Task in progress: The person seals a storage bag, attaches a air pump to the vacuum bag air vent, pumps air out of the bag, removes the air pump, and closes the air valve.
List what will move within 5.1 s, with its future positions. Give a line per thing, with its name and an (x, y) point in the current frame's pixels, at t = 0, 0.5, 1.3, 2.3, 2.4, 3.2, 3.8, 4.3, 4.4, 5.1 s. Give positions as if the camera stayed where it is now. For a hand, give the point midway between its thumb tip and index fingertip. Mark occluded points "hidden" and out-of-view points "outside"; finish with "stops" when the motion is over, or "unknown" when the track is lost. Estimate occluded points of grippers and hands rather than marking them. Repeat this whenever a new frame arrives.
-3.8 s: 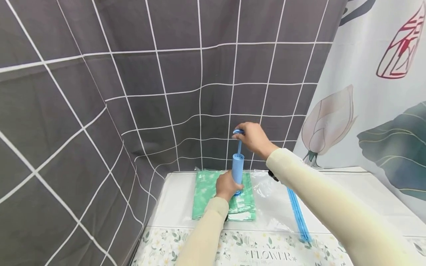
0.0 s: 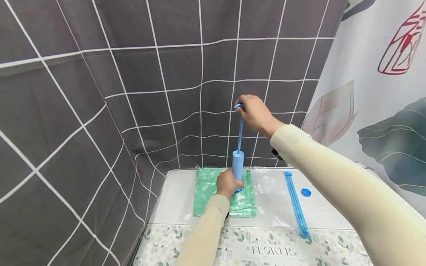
right hand: (239, 109) (238, 109) (235, 149) (236, 122) (237, 116) (236, 124) (234, 149) (234, 139) (236, 134) (237, 118)

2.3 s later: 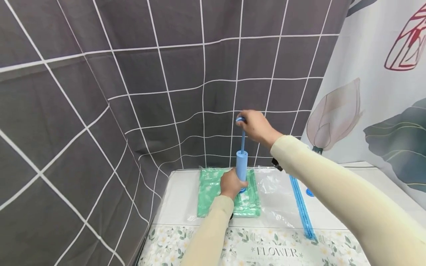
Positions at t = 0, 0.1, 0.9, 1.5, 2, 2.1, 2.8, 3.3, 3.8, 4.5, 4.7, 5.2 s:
left hand: (246, 178) (246, 178) (246, 178) (246, 178) (247, 178) (247, 179) (246, 178) (247, 178) (247, 178) (245, 179) (232, 179) (210, 189)
right hand: (239, 121) (239, 116) (238, 124) (237, 149) (237, 139) (239, 134) (240, 117) (238, 132) (238, 149) stops

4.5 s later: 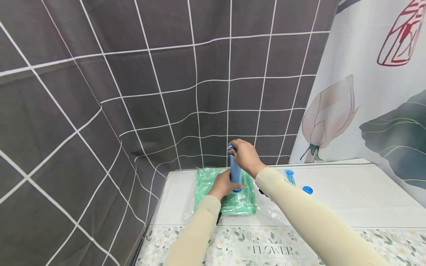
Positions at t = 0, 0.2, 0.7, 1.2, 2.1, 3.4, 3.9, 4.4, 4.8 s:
left hand: (242, 179) (229, 179) (207, 188) (210, 189) (211, 189) (211, 188) (214, 187) (240, 174) (239, 174)
right hand: (232, 149) (232, 149) (232, 150) (233, 150) (236, 150) (238, 158) (238, 155) stops

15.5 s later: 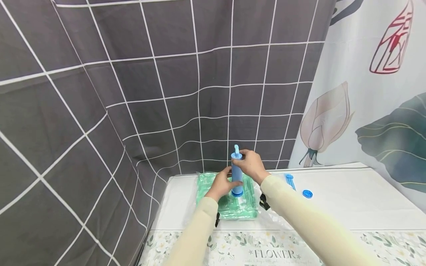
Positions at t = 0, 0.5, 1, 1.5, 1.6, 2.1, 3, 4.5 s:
blue hand air pump: (237, 174) (237, 173) (239, 174) (237, 174) (238, 173) (237, 174) (236, 172) (335, 191)
left hand: (241, 175) (239, 174) (243, 176) (243, 175) (243, 175) (241, 176) (239, 179) (212, 193)
right hand: (239, 156) (239, 159) (242, 157) (241, 158) (241, 158) (243, 159) (238, 170) (338, 187)

